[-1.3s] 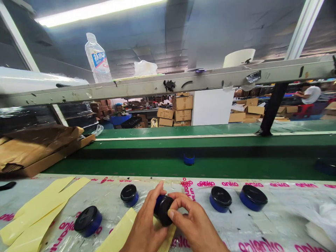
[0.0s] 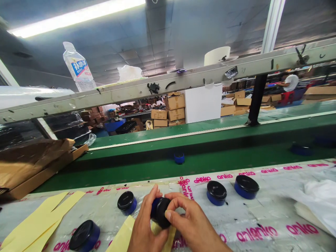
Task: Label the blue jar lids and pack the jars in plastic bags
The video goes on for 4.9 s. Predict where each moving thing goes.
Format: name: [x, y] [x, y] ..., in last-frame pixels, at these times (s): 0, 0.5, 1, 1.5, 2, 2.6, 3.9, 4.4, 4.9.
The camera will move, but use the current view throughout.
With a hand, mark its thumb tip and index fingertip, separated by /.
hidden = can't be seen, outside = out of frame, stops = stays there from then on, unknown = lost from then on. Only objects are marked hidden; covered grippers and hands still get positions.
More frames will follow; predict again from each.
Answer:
blue jar with black lid: [161, 212] [161, 213] [161, 213] [162, 213] [163, 214] [163, 213] hidden [251, 211] [251, 211]
blue jar with black lid: [180, 158] [180, 158] [180, 158] [180, 158] [180, 158] [180, 158] [167, 158] [162, 172] [146, 207]
left hand: [165, 218]/[156, 188] [165, 219]/[157, 189] [164, 220]/[157, 189] [166, 221]/[156, 189] [166, 221]/[159, 189] [166, 220]/[156, 188] [168, 157]/[166, 150] [168, 180]/[165, 162] [161, 220]/[157, 192]
right hand: [168, 213]/[170, 219] [169, 215]/[170, 219] [169, 215]/[170, 220] [170, 212]/[172, 219] [170, 214]/[172, 221] [171, 209]/[169, 203] unknown

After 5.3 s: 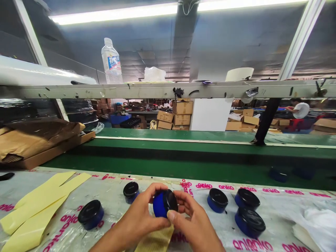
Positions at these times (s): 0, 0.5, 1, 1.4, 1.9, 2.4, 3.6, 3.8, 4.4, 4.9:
blue jar with black lid: [164, 204] [158, 196] [155, 205] [154, 204] [154, 204] [154, 204] [154, 204] [155, 204] [158, 198] [162, 197]
yellow label sheet: [134, 215] [134, 215] [134, 215] [120, 237] outside outside [130, 227] [122, 222] stops
left hand: [170, 223]/[168, 190] [161, 209]/[160, 186] [155, 222]/[157, 187] [123, 241]/[126, 214] [129, 237]/[130, 211] [128, 235]/[133, 215] [133, 225]/[141, 203] [146, 222]/[156, 189] [154, 208]/[160, 191] [164, 202]/[161, 179]
right hand: [167, 212]/[169, 195] [172, 239]/[168, 222] [161, 220]/[160, 225] [147, 227]/[144, 226] [134, 227]/[128, 228] [137, 228]/[132, 233] [165, 191]/[166, 198] [172, 193]/[174, 201] [170, 197]/[171, 208] [169, 197]/[170, 207]

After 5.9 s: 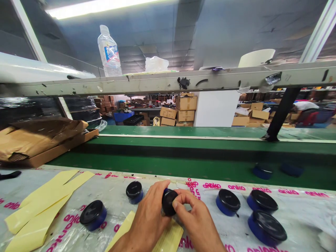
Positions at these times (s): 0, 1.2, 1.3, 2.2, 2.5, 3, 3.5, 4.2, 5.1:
blue jar with black lid: [169, 202] [169, 199] [171, 199] [207, 192] [208, 195] [209, 200] stops
blue jar with black lid: [262, 171] [262, 171] [262, 171] [262, 171] [262, 171] [244, 164] [159, 201] [153, 204] [153, 204]
yellow label sheet: [122, 230] [122, 230] [122, 230] [122, 230] [122, 230] [122, 230] [129, 241] outside [128, 229]
left hand: [168, 205]/[171, 185] [167, 208]/[171, 182] [167, 208]/[172, 182] [212, 206]/[211, 190] [210, 212]/[209, 182] [149, 218]/[152, 200] [128, 244]/[131, 213] [133, 236]/[137, 206] [135, 225]/[143, 205]
right hand: [175, 201]/[176, 211] [176, 195]/[177, 192] [175, 198]/[176, 193] [248, 200]/[240, 202] [266, 171]/[259, 175] [238, 166]/[237, 157] [160, 211]/[153, 192] [140, 229]/[135, 224] [167, 194]/[168, 200]

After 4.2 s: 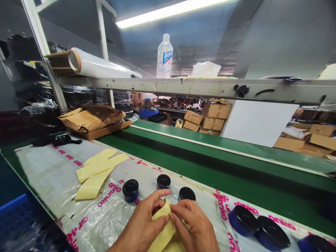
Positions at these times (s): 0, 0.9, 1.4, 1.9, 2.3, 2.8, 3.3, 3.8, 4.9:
blue jar with black lid: [187, 196] [187, 196] [190, 196] [191, 196] [192, 196] [196, 198] [195, 198] [195, 199] [188, 202]
yellow label sheet: [162, 225] [172, 208] [163, 205] stops
left hand: [171, 216]/[171, 193] [167, 209]/[175, 194] [185, 207]/[190, 190] [195, 200]/[190, 187] [189, 211]/[198, 189] [193, 204]/[200, 192] [192, 203]/[200, 192] [191, 205]/[200, 192] [191, 211]/[194, 193]
right hand: [174, 213]/[168, 208] [202, 192]/[200, 199] [203, 194]/[202, 205] [199, 196]/[201, 209] [204, 192]/[201, 201] [200, 195]/[201, 208] [200, 196]/[201, 207] [200, 198]/[199, 206] [195, 199]/[193, 196]

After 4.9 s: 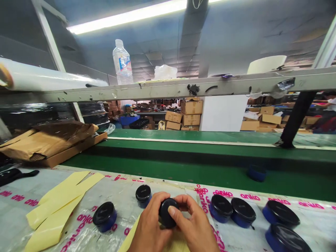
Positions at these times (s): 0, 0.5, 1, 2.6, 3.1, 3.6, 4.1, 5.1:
blue jar with black lid: [168, 213] hidden hidden [106, 184] stops
blue jar with black lid: [256, 173] [256, 173] [219, 161] [162, 213] [165, 209] stops
yellow label sheet: [129, 237] [129, 237] [129, 237] hidden [173, 236] [170, 243] [170, 247] [168, 251]
right hand: [173, 208]/[173, 204] [247, 151]/[247, 151] [223, 158]/[218, 163] unknown

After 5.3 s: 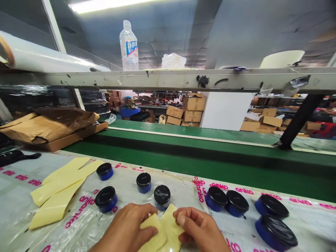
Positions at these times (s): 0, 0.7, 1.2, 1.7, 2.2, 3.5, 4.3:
blue jar with black lid: [162, 197] [161, 196] [171, 194] [178, 193] [176, 190] [180, 194] [180, 195]
left hand: [150, 230]/[157, 215] [160, 207]/[163, 183] [172, 208]/[168, 182] [172, 205]/[182, 183] [172, 205]/[180, 178] stops
right hand: [178, 215]/[178, 225] [181, 206]/[181, 214] [179, 190]/[179, 196] [186, 190]/[189, 202] [186, 191]/[188, 202] [187, 192]/[188, 201] [187, 194]/[187, 199]

